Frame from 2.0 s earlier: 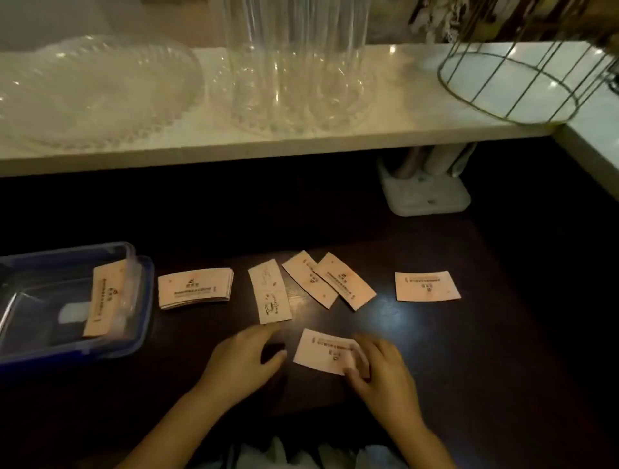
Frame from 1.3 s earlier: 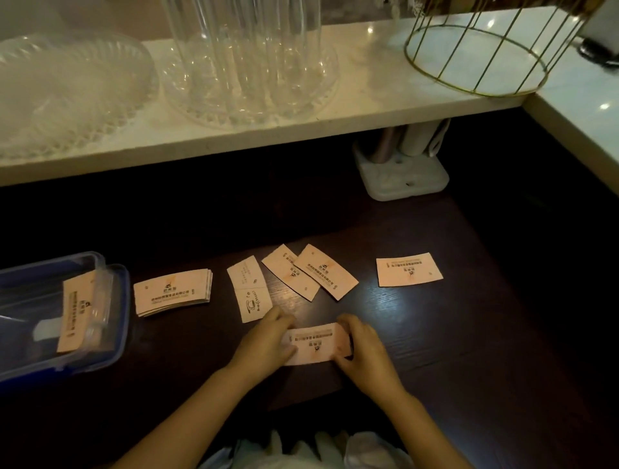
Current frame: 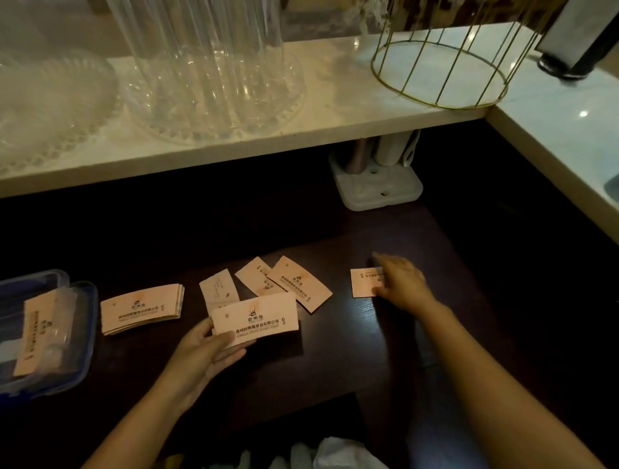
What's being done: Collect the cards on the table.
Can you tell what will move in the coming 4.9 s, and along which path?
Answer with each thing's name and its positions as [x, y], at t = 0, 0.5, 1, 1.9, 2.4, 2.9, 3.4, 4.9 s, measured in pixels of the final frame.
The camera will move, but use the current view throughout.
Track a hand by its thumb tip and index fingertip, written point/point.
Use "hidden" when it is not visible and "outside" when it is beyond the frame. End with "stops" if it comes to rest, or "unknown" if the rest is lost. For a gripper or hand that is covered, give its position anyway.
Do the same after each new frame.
pink printed card: [255, 318] [242, 319] [224, 329] hidden hidden hidden hidden hidden
pink printed card: [369, 281] [358, 316] [278, 323] [200, 352] hidden hidden hidden hidden
pink printed card: [300, 283] [300, 283] [300, 283] [291, 282] [222, 339] [181, 357] [175, 353] hidden
pink printed card: [259, 278] [259, 278] [259, 278] [259, 278] [259, 278] [263, 281] [272, 305] [176, 337]
left hand: [236, 333]/[231, 314] [224, 336]/[221, 317] [229, 346]/[227, 321] [173, 367]/[175, 351] [180, 351]/[186, 337] [153, 373]/[152, 358] [145, 374]/[142, 356] [137, 365]/[134, 344]
right hand: [373, 291]/[376, 251] [357, 295]/[343, 269] [300, 311]/[308, 293] [296, 303]/[319, 280] [248, 355]/[237, 309] [269, 299]/[288, 274] [277, 296]/[282, 290] [226, 317]/[240, 314]

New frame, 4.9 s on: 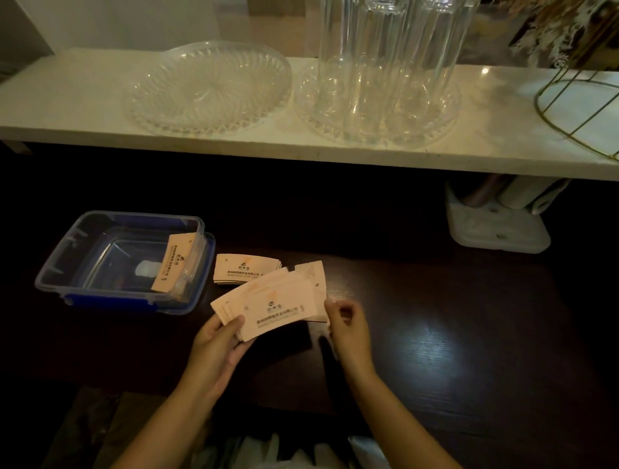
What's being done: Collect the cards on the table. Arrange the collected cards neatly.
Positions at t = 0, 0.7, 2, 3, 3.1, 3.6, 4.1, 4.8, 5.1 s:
pink printed card: [276, 306] [243, 309] hidden hidden hidden hidden hidden hidden hidden
pink card with handwriting: [313, 286] [310, 283] [312, 312] hidden hidden hidden hidden hidden hidden
stack of pink cards: [246, 268] [246, 268] [246, 268] [246, 268] [246, 268] [246, 268] [259, 271] [264, 281] [272, 297]
left hand: [242, 317]/[243, 298] [214, 324]/[212, 306] [275, 319]/[268, 293] [286, 306]/[297, 301] [287, 305]/[303, 299] [256, 307]/[247, 284] [232, 264]/[234, 255] [241, 264]/[239, 263] [240, 268]/[249, 277]
right hand: [320, 304]/[330, 307] [318, 325]/[304, 291] [288, 329]/[295, 319] [335, 333]/[340, 303] [336, 332]/[345, 301] [305, 305]/[315, 288] [274, 269]/[295, 257] [278, 289]/[296, 269] [287, 305]/[295, 284]

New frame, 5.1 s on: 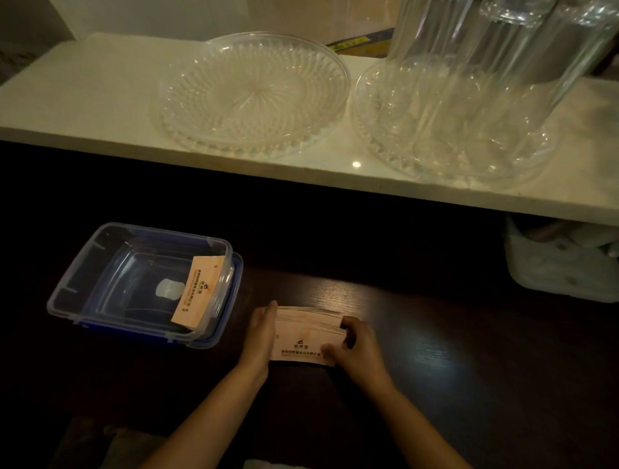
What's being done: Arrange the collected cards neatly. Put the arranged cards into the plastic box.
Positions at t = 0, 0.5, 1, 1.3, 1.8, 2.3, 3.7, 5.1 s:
stack of pink cards: [307, 336] [341, 353] [342, 366] [345, 361] [344, 357] [345, 355] [106, 302] [176, 286]
left hand: [273, 301]/[282, 310] [305, 333]/[310, 312] [324, 345]/[323, 328] [335, 385]/[327, 330] [308, 366]/[328, 328] [306, 351]/[303, 314] [92, 287]/[125, 277] [172, 278]/[179, 274]
right hand: [323, 346]/[332, 321] [365, 371]/[376, 325] [363, 385]/[359, 348] [361, 376]/[364, 341] [364, 382]/[368, 343] [366, 371]/[368, 336] [110, 329]/[129, 318] [197, 294]/[199, 275]

